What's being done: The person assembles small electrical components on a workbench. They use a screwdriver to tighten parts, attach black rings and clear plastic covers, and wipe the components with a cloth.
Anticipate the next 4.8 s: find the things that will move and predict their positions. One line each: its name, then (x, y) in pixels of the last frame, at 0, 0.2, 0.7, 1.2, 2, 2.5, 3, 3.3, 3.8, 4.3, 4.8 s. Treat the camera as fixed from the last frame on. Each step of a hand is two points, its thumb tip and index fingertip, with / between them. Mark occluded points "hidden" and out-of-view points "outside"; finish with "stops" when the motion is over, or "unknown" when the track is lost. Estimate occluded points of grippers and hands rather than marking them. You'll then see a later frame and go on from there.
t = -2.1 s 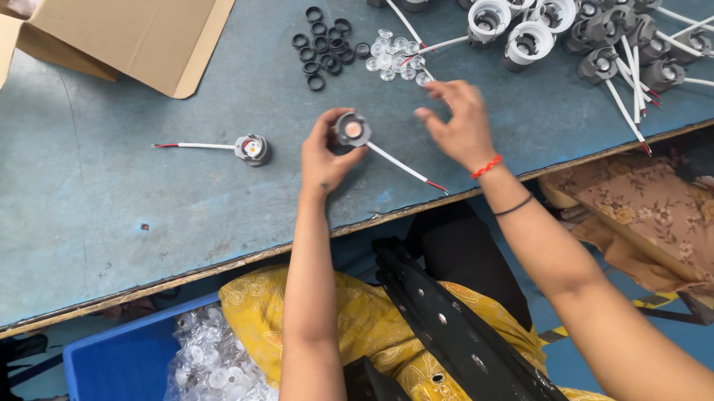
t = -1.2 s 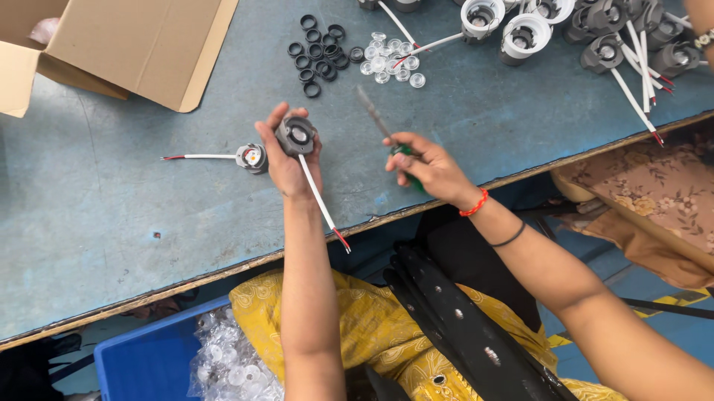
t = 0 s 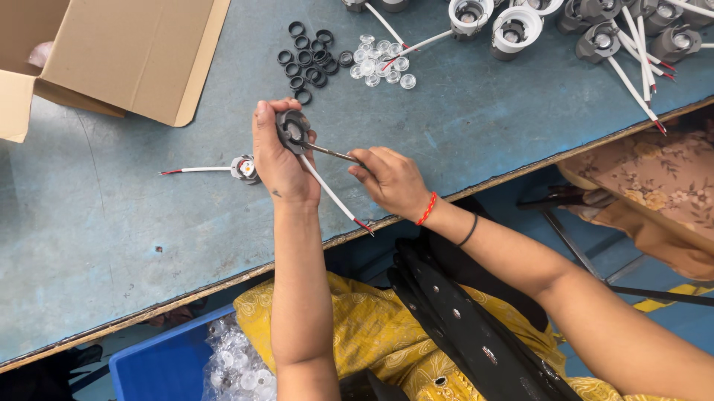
grey LED housing with white cable: (292, 130) (289, 126) (322, 125) (283, 142) (299, 140) (310, 136) (314, 143) (332, 138) (287, 171) (292, 165) (304, 157)
green-handled screwdriver: (357, 160) (351, 155) (359, 164) (365, 153) (352, 166) (356, 164) (359, 171) (360, 167) (381, 177) (358, 179) (356, 179)
left hand: (257, 106)/(282, 108) (256, 104)/(277, 111) (304, 107)/(320, 105) (233, 126)/(269, 122) (262, 120)/(287, 122) (286, 121)/(305, 121) (289, 112)/(309, 114) (314, 115)/(327, 118) (239, 155)/(269, 152) (251, 146)/(280, 146) (271, 130)/(296, 137)
right hand: (348, 169)/(352, 154) (345, 164)/(350, 154) (346, 164)/(354, 161) (367, 160)/(360, 155) (349, 172)/(352, 166) (350, 168)/(355, 169) (350, 170)/(354, 171) (355, 170)/(355, 169) (375, 183)/(373, 180) (354, 185)/(358, 180) (348, 184)/(356, 183)

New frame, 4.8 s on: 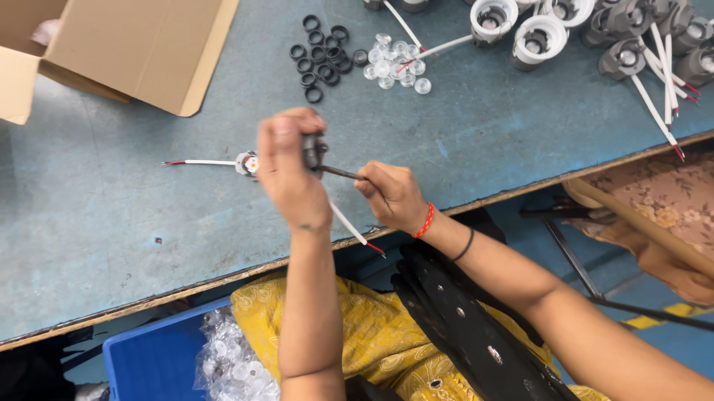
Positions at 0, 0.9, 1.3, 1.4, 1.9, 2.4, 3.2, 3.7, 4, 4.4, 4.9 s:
grey LED housing with white cable: (312, 154) (337, 151) (340, 156) (335, 162) (296, 172) (320, 195) (361, 197) (478, 143) (597, 84) (582, 78) (582, 78)
grey LED housing with white cable: (249, 165) (249, 165) (249, 165) (249, 165) (249, 165) (249, 165) (249, 165) (249, 165) (249, 165) (274, 148) (331, 155)
green-handled screwdriver: (363, 178) (370, 175) (370, 176) (370, 186) (370, 181) (455, 124) stops
left hand: (281, 124)/(306, 132) (309, 127)/(338, 135) (315, 129)/(341, 136) (306, 125)/(335, 130) (257, 148)/(287, 152) (285, 173)/(310, 177) (331, 178)/(356, 176) (375, 205)/(370, 184) (277, 187)/(241, 172) (283, 174)/(259, 162) (349, 169)/(323, 136)
right hand: (354, 182)/(362, 182) (364, 179)/(369, 182) (362, 183)/(368, 185) (360, 186)/(366, 188) (365, 188)/(371, 184) (425, 151)/(421, 142) (380, 213)/(382, 197) (473, 167)/(488, 135) (592, 102)/(601, 74) (437, 173)/(441, 164) (418, 178)/(424, 172)

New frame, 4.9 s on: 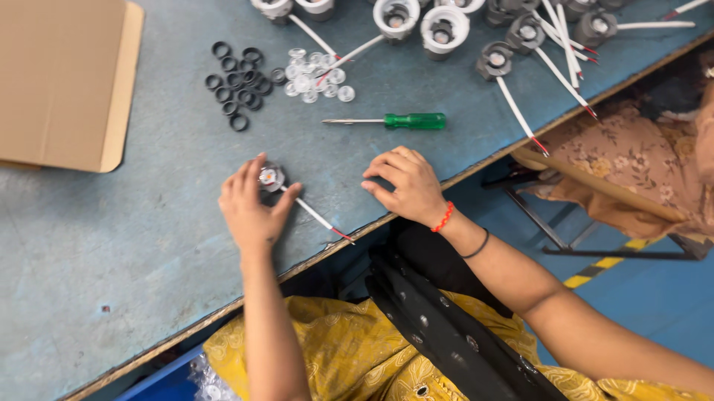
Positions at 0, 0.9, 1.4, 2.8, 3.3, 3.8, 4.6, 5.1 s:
grey LED housing with white cable: (270, 178) (272, 177) (272, 178) (299, 154) stops
clear plastic lens: (346, 94) (346, 94) (346, 94) (308, 135) (307, 156) (306, 156) (304, 156) (310, 158)
left hand: (295, 187)/(259, 158) (295, 181)/(263, 158) (295, 181)/(264, 159) (320, 174)/(302, 136) (319, 174)/(301, 137) (319, 174)/(300, 138) (319, 177)/(301, 138) (319, 180)/(305, 142)
right hand: (366, 185)/(370, 178) (369, 180)/(375, 176) (370, 180)/(374, 177) (312, 132)/(304, 125) (311, 150)/(303, 145) (319, 152)/(301, 151) (324, 156)/(304, 157) (277, 119)/(273, 113)

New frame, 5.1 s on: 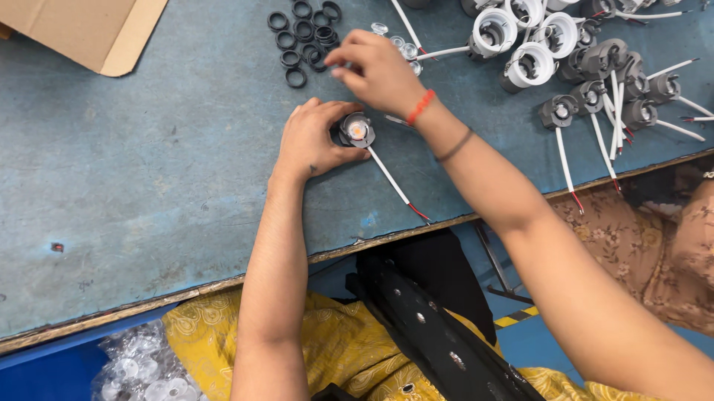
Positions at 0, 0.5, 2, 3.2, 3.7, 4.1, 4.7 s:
grey LED housing with white cable: (355, 130) (357, 129) (362, 129) (362, 127) (361, 126) (368, 138) (371, 142)
clear plastic lens: (357, 130) (359, 130) (365, 130) (365, 127) (363, 127) (370, 139) (373, 143)
black plastic ring: (319, 63) (387, 95) (423, 154) (423, 151) (423, 149) (417, 155) (410, 157)
left hand: (364, 158)/(359, 111) (364, 156)/(362, 110) (363, 157)/(362, 93) (365, 151)/(360, 120) (363, 154)/(347, 83) (365, 165)/(361, 100) (368, 169)/(364, 106)
right hand: (335, 74)/(332, 65) (390, 109)/(394, 99) (429, 160)/(429, 148) (424, 160)/(429, 148) (422, 163)/(428, 138) (416, 146)/(421, 140) (414, 171)/(412, 148)

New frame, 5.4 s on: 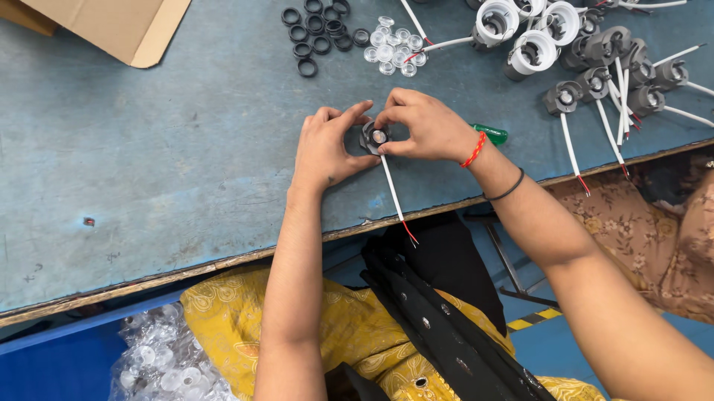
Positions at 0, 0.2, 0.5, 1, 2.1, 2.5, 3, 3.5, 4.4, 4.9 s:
right hand: (383, 150)/(379, 126) (385, 150)/(381, 127) (385, 146)/(379, 124) (389, 139)/(381, 126) (377, 151)/(378, 129) (378, 139)/(382, 126) (382, 141)/(377, 129) (383, 139)/(379, 122) (386, 140)/(382, 124) (374, 132)/(374, 121)

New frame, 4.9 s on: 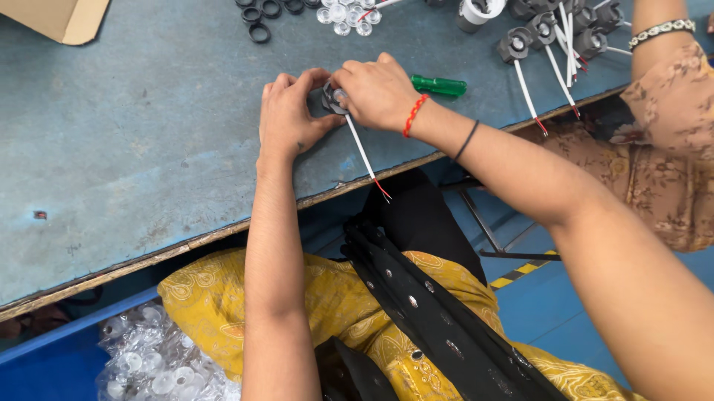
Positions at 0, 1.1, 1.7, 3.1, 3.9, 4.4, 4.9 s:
grey LED housing with white cable: (335, 99) (331, 104) (330, 106) (320, 101) stops
clear plastic lens: (338, 97) (332, 103) hidden (321, 101) stops
black plastic ring: (337, 97) (329, 105) hidden (307, 37) stops
left hand: (338, 123)/(325, 77) (338, 129)/(321, 85) (341, 128)/(325, 85) (333, 127)/(310, 73) stops
right hand: (339, 96)/(337, 86) (374, 104)/(368, 94) (342, 108)/(339, 107) (341, 107)/(337, 101) (332, 111)/(319, 98) (325, 114)/(329, 90) (333, 109)/(318, 97)

